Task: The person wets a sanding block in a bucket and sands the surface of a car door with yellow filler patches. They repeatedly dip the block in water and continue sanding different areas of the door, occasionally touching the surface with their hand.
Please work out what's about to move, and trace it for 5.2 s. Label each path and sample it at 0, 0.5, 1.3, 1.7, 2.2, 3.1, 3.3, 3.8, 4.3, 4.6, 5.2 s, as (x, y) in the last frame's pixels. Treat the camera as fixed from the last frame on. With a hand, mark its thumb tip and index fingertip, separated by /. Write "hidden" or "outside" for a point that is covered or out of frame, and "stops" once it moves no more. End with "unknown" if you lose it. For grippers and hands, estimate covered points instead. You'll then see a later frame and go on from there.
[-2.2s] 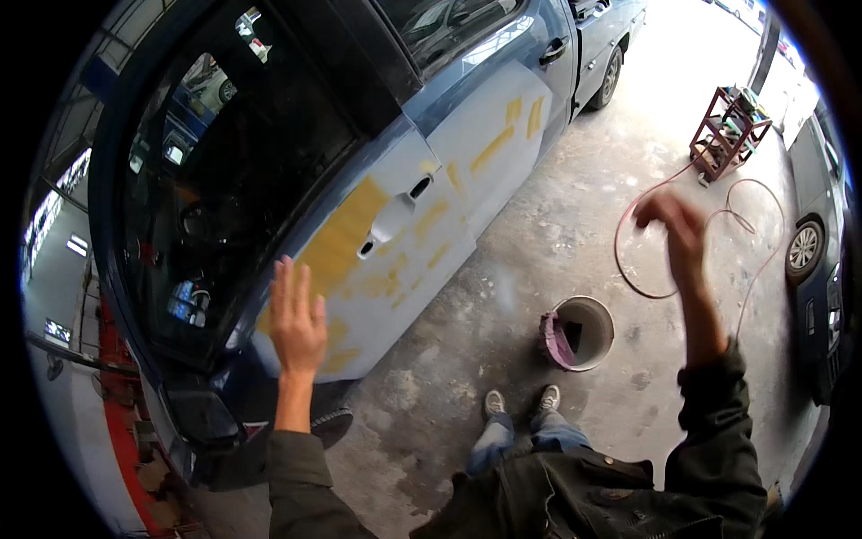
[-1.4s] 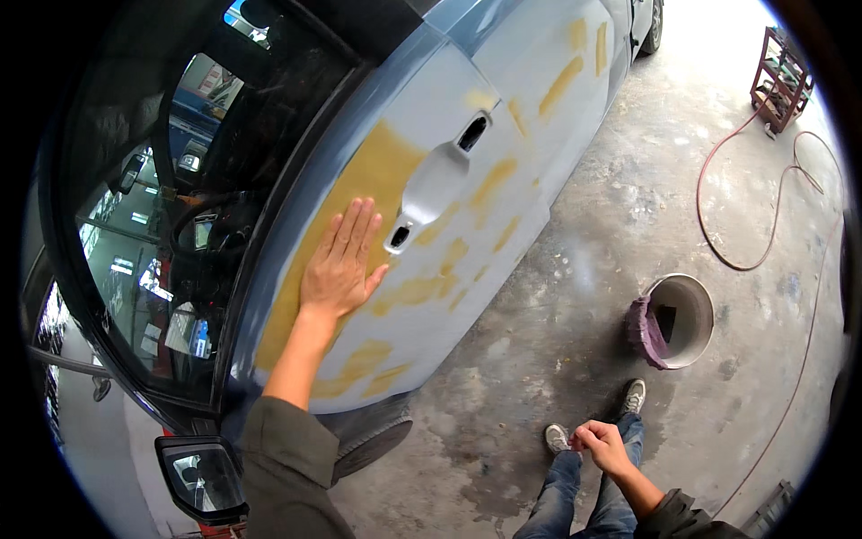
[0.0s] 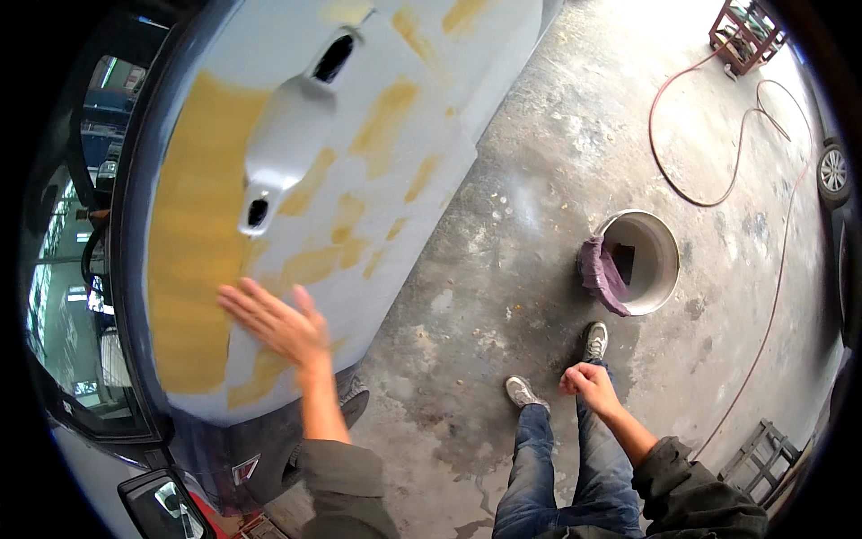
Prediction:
white bucket: (632, 263) (632, 263) (629, 270) (602, 289) (581, 297) (584, 306) stops
purple cloth: (601, 274) (601, 274) (603, 279) (577, 310) (549, 313) (578, 300) (590, 276) (590, 276) (590, 276) (590, 276) (586, 300)
yellow and white perforated sanding disc: hidden hidden hidden hidden hidden (596, 312) (591, 317) (568, 319) (560, 322) (553, 313) hidden
left hand: (295, 285)/(238, 277) (555, 307)/(545, 298) (587, 292)/(574, 282) (565, 328)/(553, 315) (549, 353)/(538, 357) (556, 337)/(551, 338) (566, 337)/(553, 313) (556, 318)/(558, 318) (542, 317)/(547, 320) (552, 321)/(544, 312) (534, 338)/(531, 331)
right hand: (569, 370)/(563, 382) (644, 306)/(645, 309) (632, 311)/(634, 310) (623, 298)/(623, 296) (582, 300)/(585, 297) (608, 321)/(608, 321) (604, 324)/(601, 323) (590, 315)/(596, 305) (581, 321)/(579, 318) (596, 295)/(596, 297) (555, 337)/(555, 341)

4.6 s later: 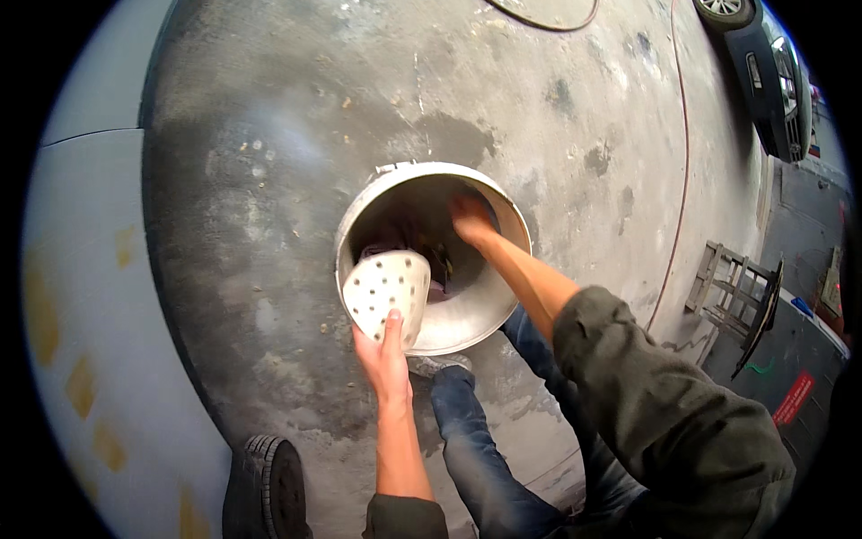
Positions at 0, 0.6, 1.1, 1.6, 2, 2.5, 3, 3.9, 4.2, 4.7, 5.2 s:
purple cloth: (404, 247) (399, 263) (396, 273) (429, 263) (430, 268) (412, 252) stops
yellow and white perforated sanding disc: hidden hidden hidden hidden hidden hidden hidden hidden hidden (390, 261) (428, 292)
gray sandpaper sheet: hidden hidden hidden (382, 290) (383, 310) (386, 295) (367, 298) (472, 217) (472, 217) (472, 217) hidden
left hand: (392, 313)/(373, 297) (379, 353)/(372, 336) (363, 295)/(358, 282) (398, 304)/(384, 292) (396, 321)/(396, 313) (381, 320)/(378, 310) (376, 326)/(366, 313) (438, 298)/(397, 265) (400, 394)/(386, 377) (384, 397)/(380, 385) (409, 320)/(377, 301)
right hand: (448, 205)/(450, 205) (421, 279)/(425, 281) (393, 268)/(387, 272) (436, 285)/(415, 297) (433, 302)/(414, 315) (425, 301)/(406, 315) (427, 269)/(442, 260) (438, 311)/(437, 305) (420, 276)/(426, 267) (382, 256)/(381, 267) (444, 251)/(402, 280)

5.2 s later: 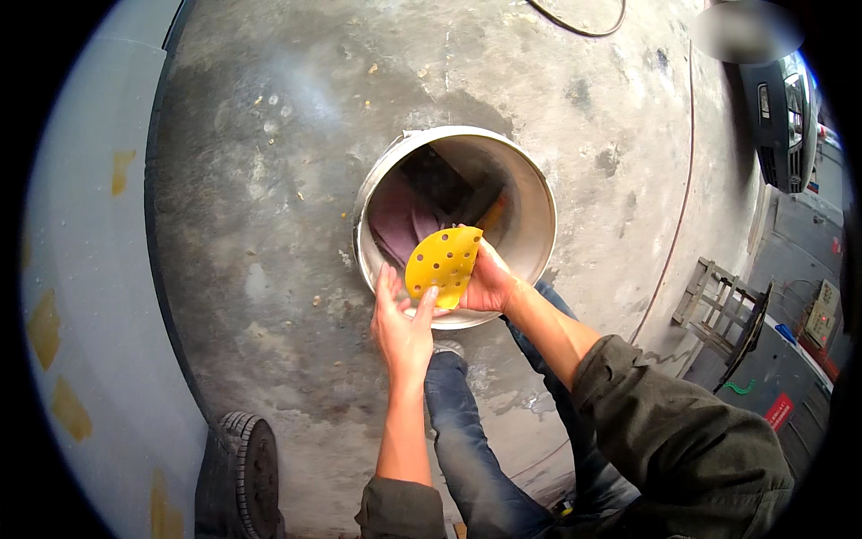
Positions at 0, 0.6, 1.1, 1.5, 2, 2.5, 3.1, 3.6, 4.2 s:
purple cloth: (401, 220) (401, 220) (401, 220) (452, 231) (487, 172) stops
yellow and white perforated sanding disc: (443, 265) (468, 283) (469, 286) (447, 291) (437, 268) hidden hidden hidden hidden
left hand: (425, 290)/(391, 268) (476, 330)/(484, 320) (474, 333)/(479, 324) (443, 333)/(449, 324) (460, 305)/(456, 294) (455, 295)/(448, 297) (445, 266)/(436, 269) stops
right hand: (464, 226)/(417, 250) (495, 219)/(427, 246) (497, 217)/(430, 245) (471, 247)/(480, 243) (442, 203)/(437, 190) (418, 202)/(413, 199) (439, 196)/(435, 193) (435, 200)/(436, 197) (434, 207)/(429, 203)

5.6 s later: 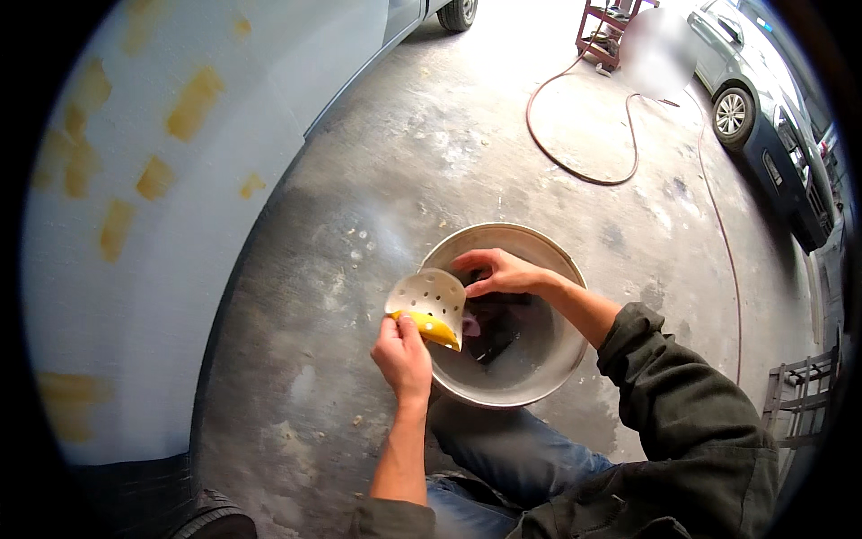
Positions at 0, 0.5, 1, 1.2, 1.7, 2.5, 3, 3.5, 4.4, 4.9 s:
yellow and white perforated sanding disc: (426, 309) (377, 311) (326, 314) (305, 329) (300, 316) (291, 323) (328, 335) (378, 251) stops
dark sanding block: (496, 337) (442, 324) (360, 303) (339, 324) (323, 326) (303, 326) (322, 333) (371, 250) stops
left hand: (405, 314)/(410, 315) (323, 323)/(339, 303) (307, 327)/(329, 294) (295, 335)/(316, 301) (284, 343)/(307, 304) (286, 341)/(299, 300) (298, 322)/(281, 303) (152, 197)/(133, 143) (146, 192)/(135, 135) (142, 200)/(131, 146)
right hand: (474, 302)/(458, 272) (478, 307)/(472, 280) (350, 280)/(339, 280) (329, 287)/(324, 308) (320, 302)/(318, 284) (300, 356)/(278, 308) (325, 344)/(302, 305) (383, 278)/(372, 239) stops

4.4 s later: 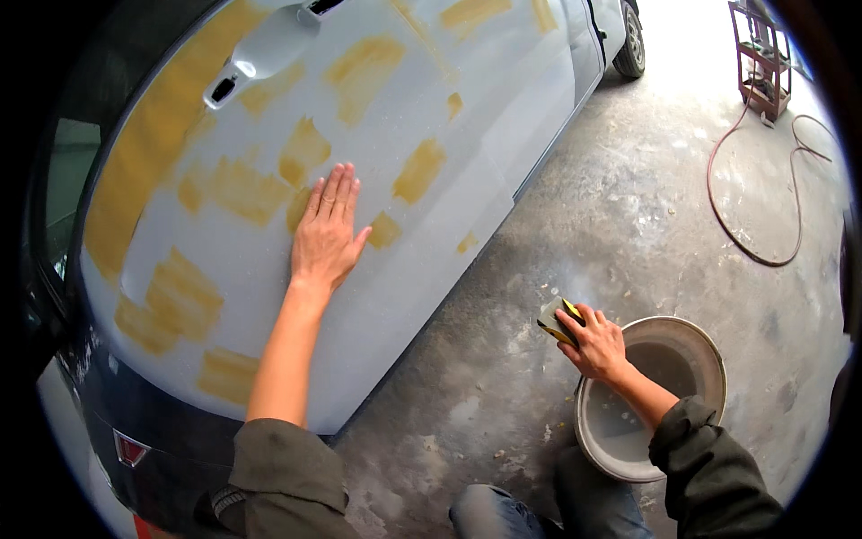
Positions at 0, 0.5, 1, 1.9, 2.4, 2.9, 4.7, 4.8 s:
left hand: (362, 235)/(350, 185) (358, 241)/(346, 194) (353, 245)/(341, 198) (360, 236)/(346, 189) (358, 238)/(344, 193) (366, 228)/(349, 184) (404, 232)/(393, 191) (406, 236)/(395, 195)

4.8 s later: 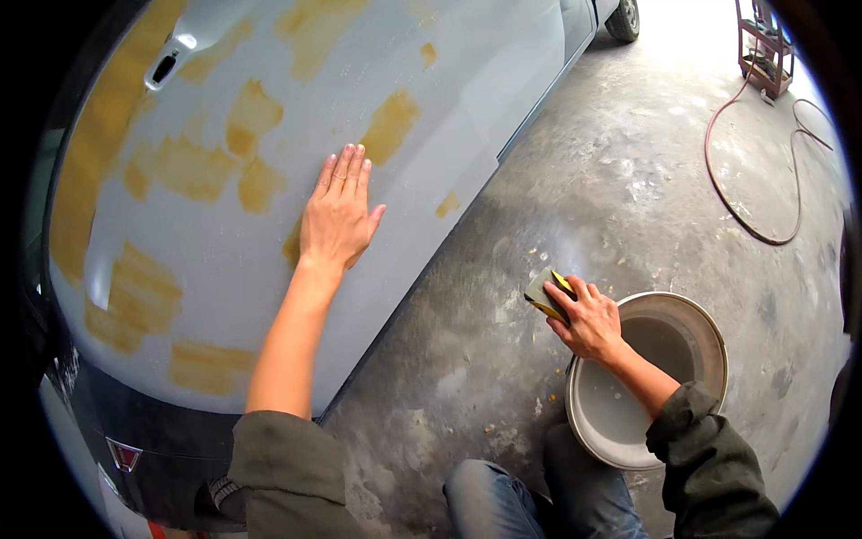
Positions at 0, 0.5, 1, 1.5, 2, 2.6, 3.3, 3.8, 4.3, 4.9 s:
yellow and white perforated sanding disc: (554, 296) (557, 291) (634, 366) (650, 374) (293, 92) (406, 161) (200, 140) (158, 262) (141, 254) (119, 214)
dark sanding block: (547, 294) (551, 287) (635, 367) (649, 371) (279, 73) (423, 173) (208, 158) (164, 286) (147, 273) (123, 242)
left hand: (379, 203)/(365, 159) (339, 257)/(334, 244) (217, 314)/(204, 296) (192, 318)/(148, 295) (201, 331)/(181, 301) (192, 251)/(172, 205) (163, 385)/(127, 369) (172, 375)/(134, 360) (168, 381)/(133, 368) (164, 378)/(130, 366)
right hand: (555, 321)/(550, 284) (558, 316)/(554, 280) (631, 369)/(630, 354) (652, 387)/(643, 361) (322, 102)/(273, 70) (380, 148)/(392, 146) (242, 158)/(192, 186) (193, 267)/(165, 296) (182, 250)/(150, 283) (148, 242)/(124, 258)

